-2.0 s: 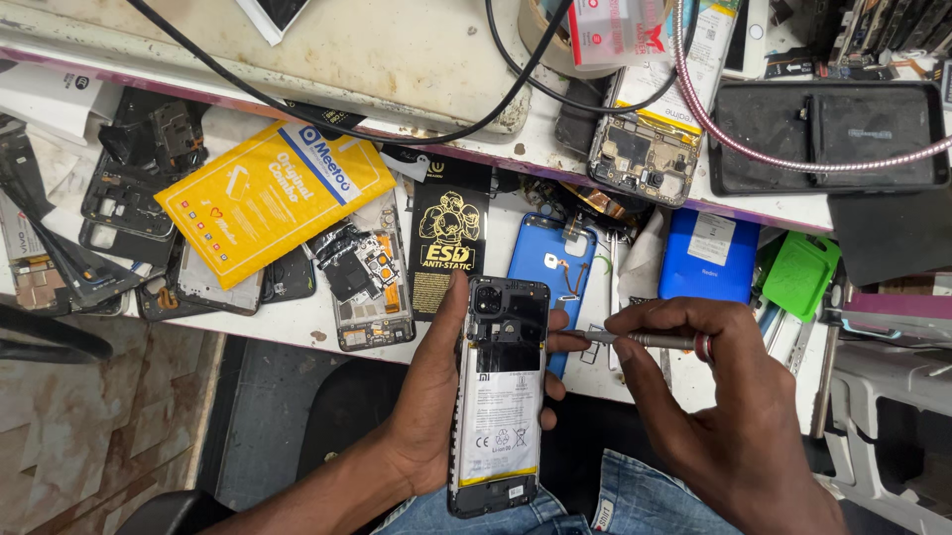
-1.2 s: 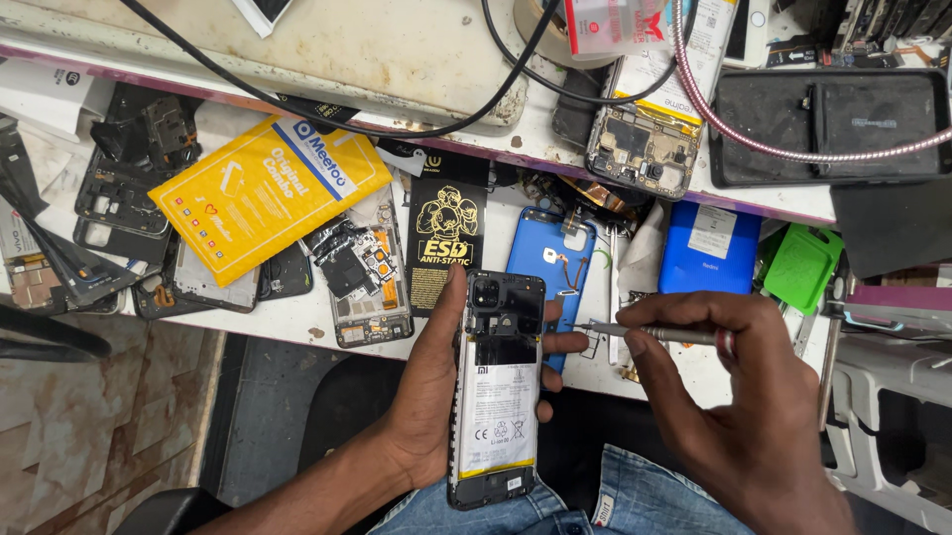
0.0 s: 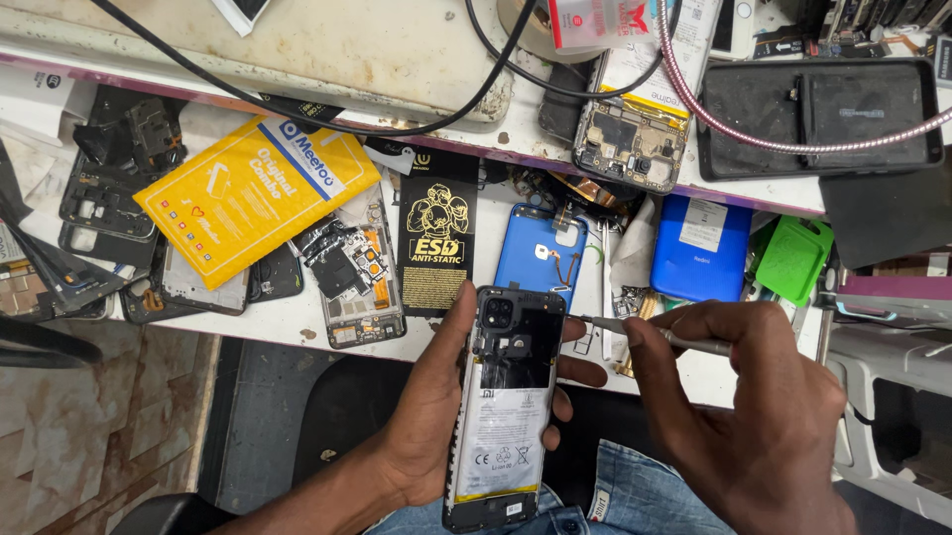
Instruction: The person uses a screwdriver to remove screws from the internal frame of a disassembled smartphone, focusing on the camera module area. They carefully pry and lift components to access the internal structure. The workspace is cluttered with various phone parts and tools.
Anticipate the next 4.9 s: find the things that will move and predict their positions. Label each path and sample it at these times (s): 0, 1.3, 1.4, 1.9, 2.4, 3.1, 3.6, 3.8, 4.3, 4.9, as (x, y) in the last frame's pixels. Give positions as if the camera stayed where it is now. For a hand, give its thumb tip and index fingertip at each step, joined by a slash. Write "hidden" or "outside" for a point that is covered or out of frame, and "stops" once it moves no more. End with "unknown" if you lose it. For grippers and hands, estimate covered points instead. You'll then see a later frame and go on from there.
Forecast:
right hand: (637, 331)/(695, 325) (652, 357)/(673, 307) (635, 344)/(677, 303) (650, 332)/(689, 300) (648, 332)/(688, 300) (633, 342)/(683, 308) (645, 335)/(688, 307) (646, 333)/(688, 304) (644, 335)/(684, 303) (652, 333)/(696, 303)

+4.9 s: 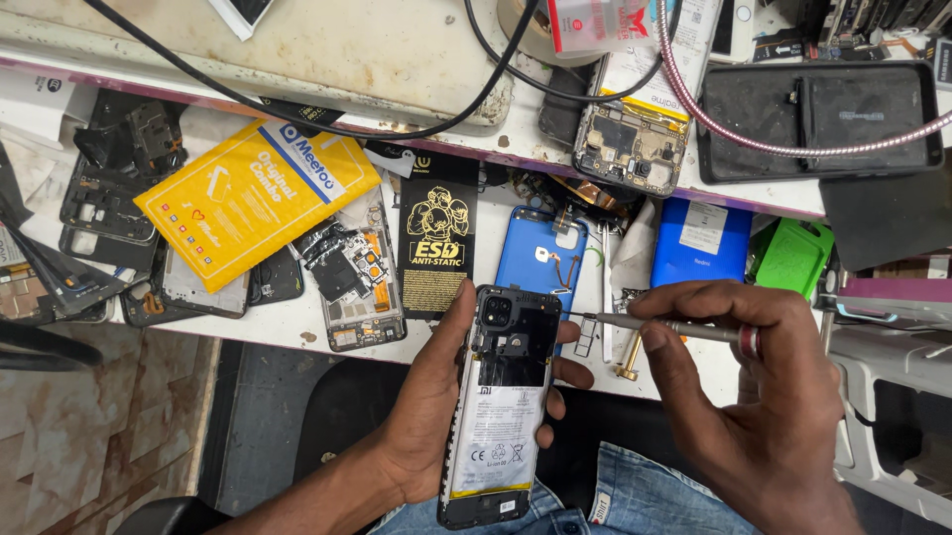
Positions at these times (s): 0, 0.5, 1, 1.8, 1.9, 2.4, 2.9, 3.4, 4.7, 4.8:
silver precision screwdriver with red cap: (663, 325) (632, 331) (656, 327) (664, 328) (658, 326) (659, 317) (663, 319) (673, 321) (635, 353) (629, 353)
left hand: (459, 284)/(577, 333) (436, 275)/(559, 309) (443, 274)/(561, 315) (466, 295)/(581, 337) (467, 294)/(579, 335) (466, 292)/(581, 340) (466, 288)/(584, 339) (458, 286)/(573, 331) (450, 281)/(571, 323) (448, 281)/(575, 322)
right hand: (653, 332)/(696, 303) (622, 339)/(653, 306) (645, 337)/(686, 305) (647, 322)/(706, 310) (634, 331)/(677, 314) (639, 338)/(681, 285) (647, 329)/(686, 280) (663, 325)/(708, 288) (632, 358)/(668, 327) (625, 363)/(660, 329)

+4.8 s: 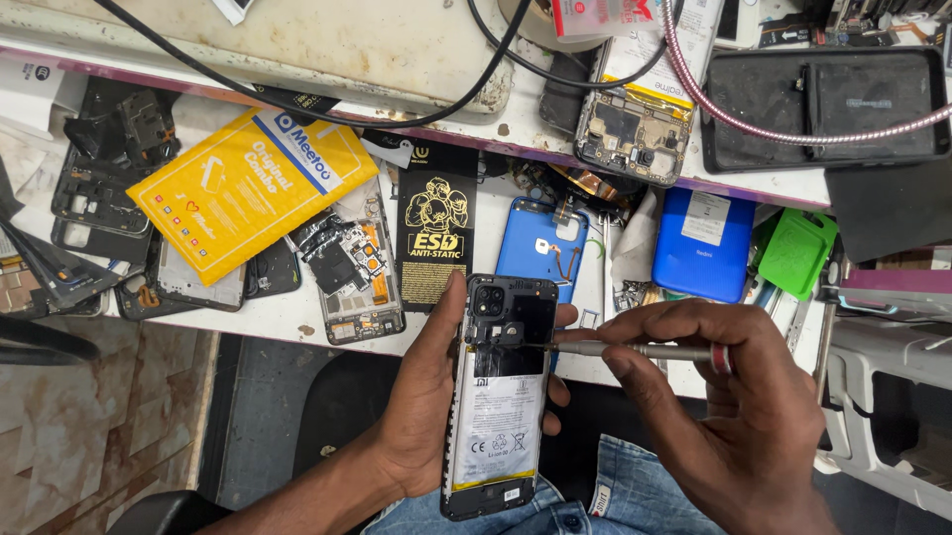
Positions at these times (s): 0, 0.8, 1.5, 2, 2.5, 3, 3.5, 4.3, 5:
silver precision screwdriver with red cap: (631, 349) (605, 363) (617, 339) (612, 344) (624, 345) (627, 332) (638, 333) (609, 369) (604, 360)
left hand: (446, 276)/(576, 317) (449, 283)/(561, 318) (451, 277)/(564, 322) (450, 275)/(561, 319) (444, 270)/(556, 309) (426, 262)/(556, 298) (439, 268)/(558, 304) (458, 289)/(567, 328) (460, 288)/(571, 337)
right hand: (626, 359)/(662, 325) (588, 369)/(627, 358) (601, 357)/(634, 320) (620, 370)/(626, 325) (620, 358)/(654, 323) (614, 345)/(649, 307) (624, 348)/(663, 316) (590, 367)/(637, 345) (580, 379)/(614, 328)

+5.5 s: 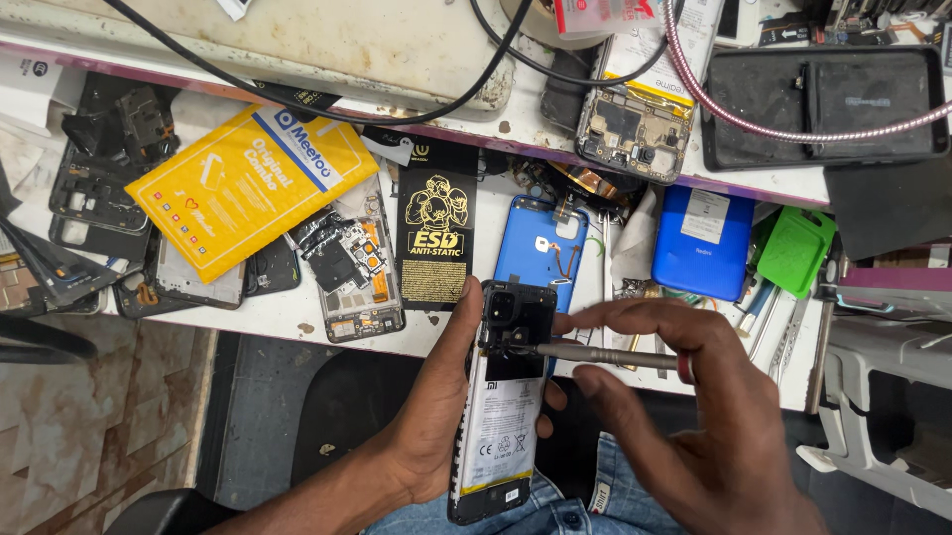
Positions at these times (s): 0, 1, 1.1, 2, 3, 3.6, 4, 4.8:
silver precision screwdriver with red cap: (605, 355) (631, 322) (631, 322) (647, 338) (625, 345) (623, 339) (636, 336) (619, 323)
left hand: (461, 283)/(566, 338) (432, 267)/(557, 299) (434, 265)/(559, 300) (458, 280)/(586, 321) (477, 296)/(581, 345) (473, 293)/(576, 336) (464, 286)/(570, 328) (435, 272)/(557, 302)
right hand: (585, 377)/(620, 321) (616, 330)/(647, 292) (617, 332)/(649, 293) (647, 341)/(681, 314) (619, 374)/(631, 324) (611, 354)/(630, 309) (626, 347)/(659, 308) (606, 339)/(637, 300)

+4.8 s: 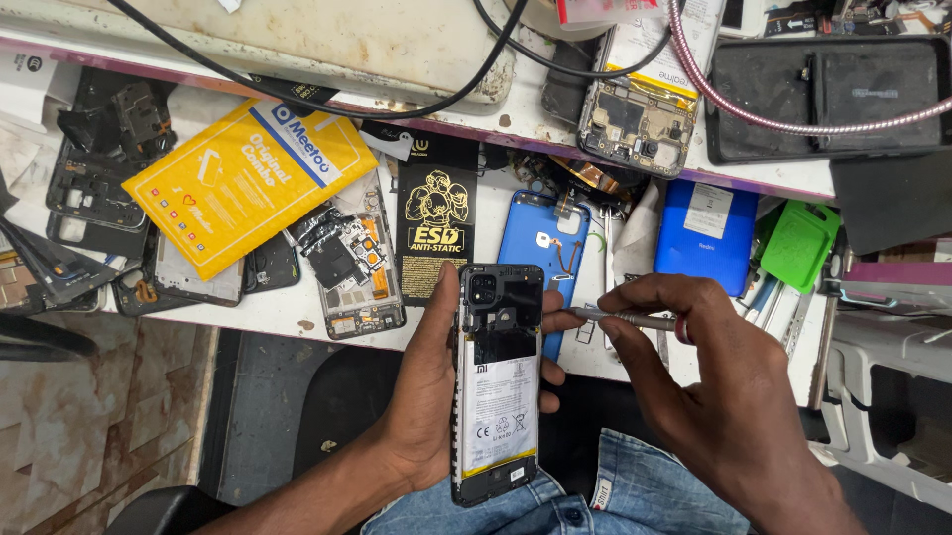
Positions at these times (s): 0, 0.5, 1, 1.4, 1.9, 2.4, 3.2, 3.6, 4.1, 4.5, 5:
opened black Mi smartphone: (498, 383) (505, 391) (512, 398) (515, 410) (515, 411) (512, 409) (511, 408) stops
silver precision screwdriver with red cap: (623, 318) (666, 312) (670, 318) (666, 327) (666, 310) (658, 309) (666, 308) (663, 312) (672, 314) stops
left hand: (438, 267)/(560, 297) (451, 270)/(574, 306) (463, 280)/(585, 319) (476, 287)/(589, 328) (476, 290)/(589, 336) (475, 285)/(587, 332) (475, 285)/(589, 332) (475, 283)/(585, 332) (473, 281)/(584, 330) stops
right hand: (610, 335)/(642, 296) (662, 316)/(701, 293) (655, 312)/(706, 299) (644, 320)/(692, 317) (642, 315)/(692, 288) (641, 329)/(675, 304) (641, 327)/(691, 276) (661, 349)/(674, 279) (658, 322)/(702, 276) stops

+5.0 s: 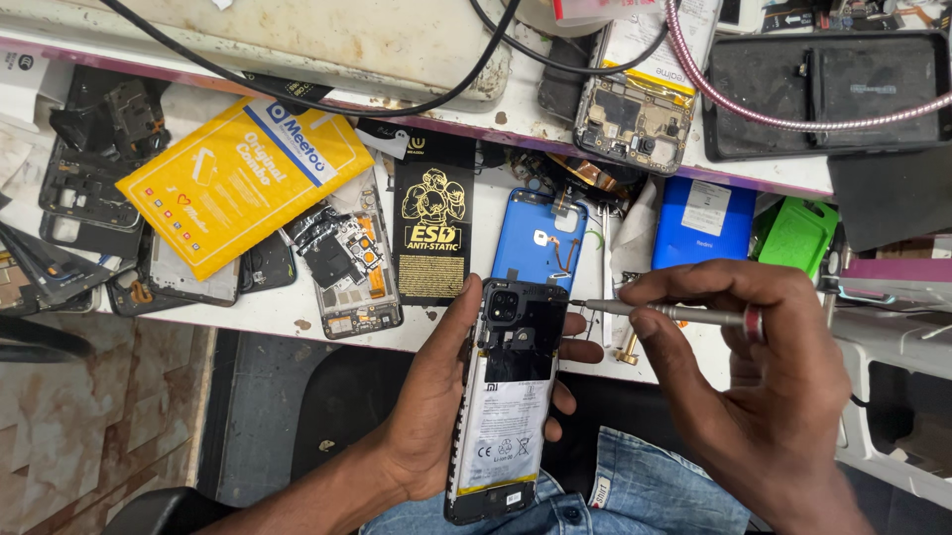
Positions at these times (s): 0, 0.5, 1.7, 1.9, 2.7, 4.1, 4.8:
opened black Mi smartphone: (506, 400) (504, 398) (496, 388) (485, 378) (513, 412) (509, 414) (490, 383)
silver precision screwdriver with red cap: (666, 312) (672, 314) (671, 307) (685, 295) (668, 335) (648, 311) (662, 307)
left hand: (464, 276)/(580, 323) (464, 276)/(581, 320) (444, 268)/(557, 307) (431, 263)/(538, 298) (477, 289)/(594, 336) (483, 290)/(585, 349) (424, 265)/(546, 296)
right hand: (650, 320)/(694, 276) (656, 318)/(704, 278) (660, 309)/(708, 274) (678, 287)/(720, 255) (649, 322)/(699, 317) (635, 325)/(662, 275) (661, 311)/(692, 275)

